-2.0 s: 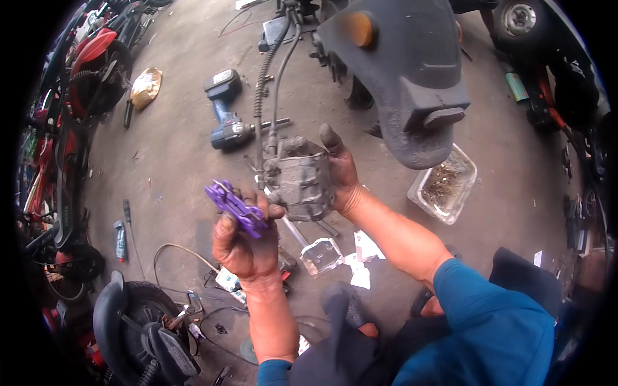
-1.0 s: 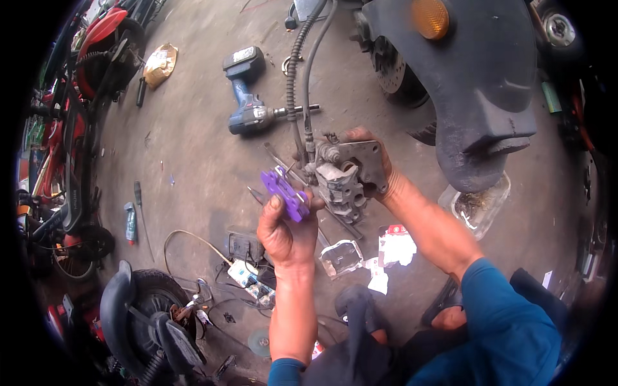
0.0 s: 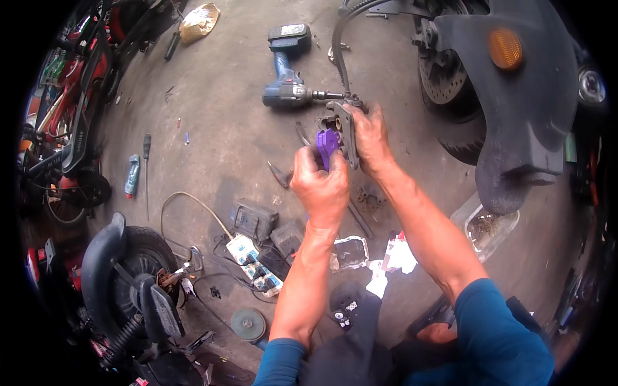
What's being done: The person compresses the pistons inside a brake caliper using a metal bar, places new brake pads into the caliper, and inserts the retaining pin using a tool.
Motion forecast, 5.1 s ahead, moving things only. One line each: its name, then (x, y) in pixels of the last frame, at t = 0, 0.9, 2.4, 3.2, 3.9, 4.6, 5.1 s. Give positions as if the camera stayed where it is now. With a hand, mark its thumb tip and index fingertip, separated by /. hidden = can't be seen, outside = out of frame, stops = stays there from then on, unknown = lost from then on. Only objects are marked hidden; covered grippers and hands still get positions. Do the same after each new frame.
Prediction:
grey brake caliper: (343, 133) (350, 133) (360, 134) (345, 139) (359, 140) stops
purple brake pads: (327, 148) (337, 137) (345, 134) (345, 142) (352, 147) stops
left hand: (333, 152)/(326, 150) (346, 147)/(335, 145) (350, 147)/(343, 141) (341, 153)/(337, 147) (362, 167)/(346, 143) (361, 178)/(354, 149) (354, 175)/(336, 130)
right hand: (348, 103)/(349, 105) (353, 108)/(358, 109) (362, 111)/(349, 107) (353, 116)/(358, 122) (363, 116)/(360, 115) (361, 116)/(362, 119) (361, 114)/(367, 118)

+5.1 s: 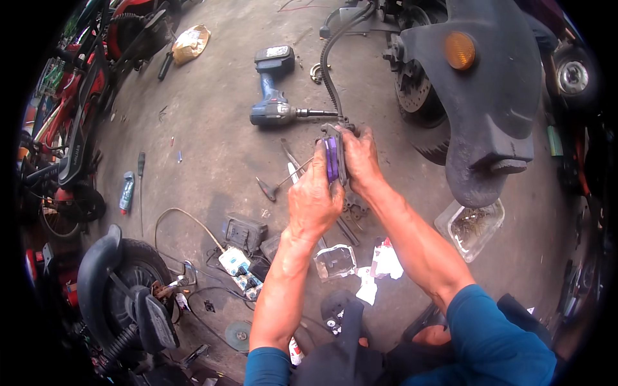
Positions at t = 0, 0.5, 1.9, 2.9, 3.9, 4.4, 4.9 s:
grey brake caliper: (338, 152) (344, 153) (351, 157) (350, 153) (358, 153) stops
purple brake pads: (332, 158) (325, 156) (316, 155) (326, 165) (366, 181) (422, 193) (413, 229)
left hand: (335, 182)/(316, 141) (338, 182)/(323, 144) (354, 169)/(338, 141) (349, 180)/(337, 134) (349, 180)/(344, 132) (362, 183)/(374, 158) (377, 191)/(393, 164)
right hand: (339, 125)/(347, 129) (344, 128)/(348, 130) (353, 131)/(347, 131) (350, 126)/(348, 125) (343, 121)/(330, 130) (357, 128)/(342, 136) (356, 127)/(339, 137)

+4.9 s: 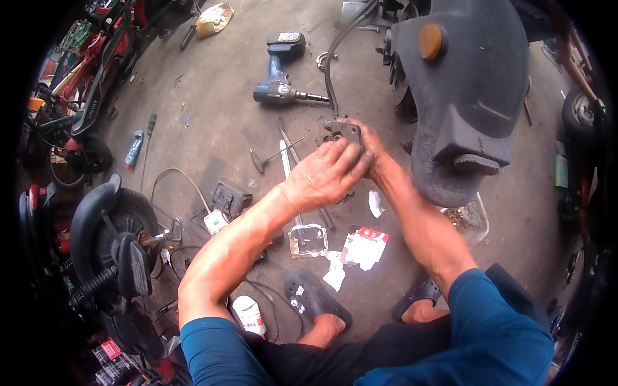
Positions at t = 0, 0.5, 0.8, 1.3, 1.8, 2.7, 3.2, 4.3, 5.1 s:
grey brake caliper: (345, 137) (337, 138) (335, 135) (316, 131) (325, 129) (332, 131) (345, 122) (326, 130) (334, 125)
purple brake pads: (357, 200) (356, 231) (356, 245) stops
shiny flat metal bar: (289, 176) (289, 176) (289, 176) (291, 190) (240, 168) (311, 147) (158, 171) (287, 147) (283, 168)
clear plastic blister pack: (308, 241) (308, 241) (308, 241) (326, 241) (353, 238) stops
left hand: (351, 175)/(368, 150) (353, 253)/(364, 232) (359, 253)/(357, 224) (301, 214)/(293, 214) (277, 213)/(273, 209) (245, 198)/(255, 198) (249, 187)/(256, 191) (305, 193)/(307, 198) (304, 186)/(304, 185)
right hand: (345, 113)/(328, 120) (340, 102)/(319, 115) (339, 100)/(320, 112) (335, 93)/(311, 103) (342, 93)/(317, 104) (349, 101)/(319, 113) (370, 96)/(334, 109) (333, 95)/(316, 110) (355, 126)/(363, 131)

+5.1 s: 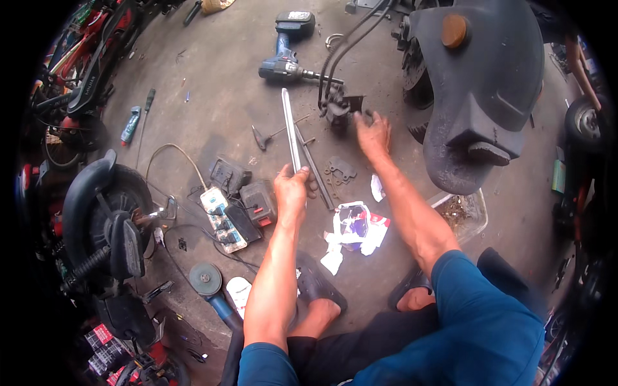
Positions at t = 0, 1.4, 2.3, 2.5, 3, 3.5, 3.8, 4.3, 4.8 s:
grey brake caliper: (338, 107) (337, 130) (291, 110) (292, 113) (292, 115) stops
shiny flat metal bar: (293, 145) (286, 148) (248, 138) (250, 139) (251, 138) (252, 140) (252, 139) (255, 138) (257, 138)
left hand: (306, 167)/(305, 165) (305, 175)/(305, 179) (260, 134)/(275, 123) (261, 137)/(275, 126) (264, 136)/(276, 120) (264, 136)/(277, 120) (266, 136)/(277, 119) (267, 135)/(279, 119) (270, 136)/(282, 120)
right hand: (360, 109)/(367, 115) (327, 118)/(345, 109) (328, 67)/(315, 90) (336, 76)/(324, 86) (345, 82)/(311, 85) (335, 88)/(309, 86) stops

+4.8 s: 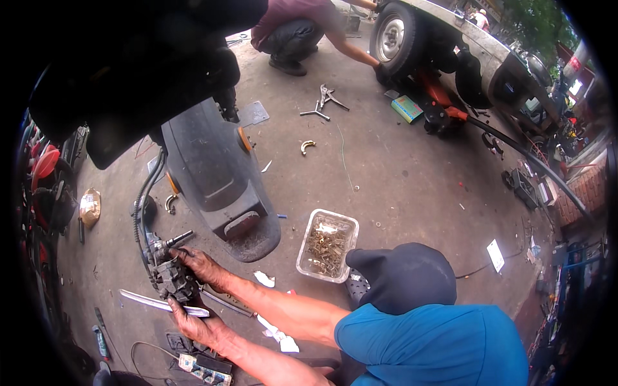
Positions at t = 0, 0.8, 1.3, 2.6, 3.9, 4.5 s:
grey brake caliper: (174, 278) (187, 272) (181, 275) (207, 243) (208, 242) (202, 248)
shiny flat metal bar: (163, 305) (171, 302) (142, 306) (211, 310) (199, 286) (200, 287)
left hand: (167, 300)/(168, 285) (182, 292)/(177, 284) (172, 299)/(165, 303) (222, 331)/(218, 323) (203, 294)/(208, 297) (203, 300)/(210, 295)
right hand: (173, 253)/(168, 255) (185, 212)/(149, 241) (172, 240)/(146, 258) (187, 226)/(195, 227) (189, 227)/(199, 224) (188, 236)/(200, 230)

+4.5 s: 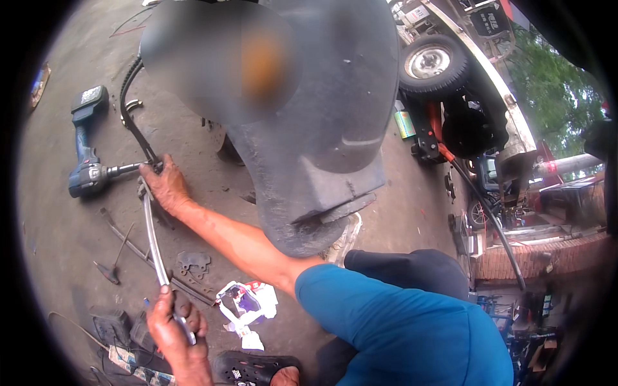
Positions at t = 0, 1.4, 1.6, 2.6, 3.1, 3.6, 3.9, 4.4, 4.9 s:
shiny flat metal bar: (157, 262) (154, 273) (156, 271) (167, 273) (156, 270) (157, 270) (150, 272) (134, 262) (164, 281)
left hand: (162, 287)/(171, 277) (165, 296)/(173, 299) (165, 302)/(170, 295) (180, 295)/(185, 295) (165, 293)/(172, 294) (166, 289)/(170, 288) (159, 294)/(163, 291) (137, 290)/(141, 289) (173, 305)/(174, 302)
right hand: (141, 168)/(157, 163) (142, 165)/(150, 163) (144, 169)/(151, 168) (149, 156)/(157, 152) (148, 159)/(152, 162) (148, 156)/(154, 156) (147, 158)/(155, 157) (147, 154)/(150, 164) (151, 153)/(154, 155)

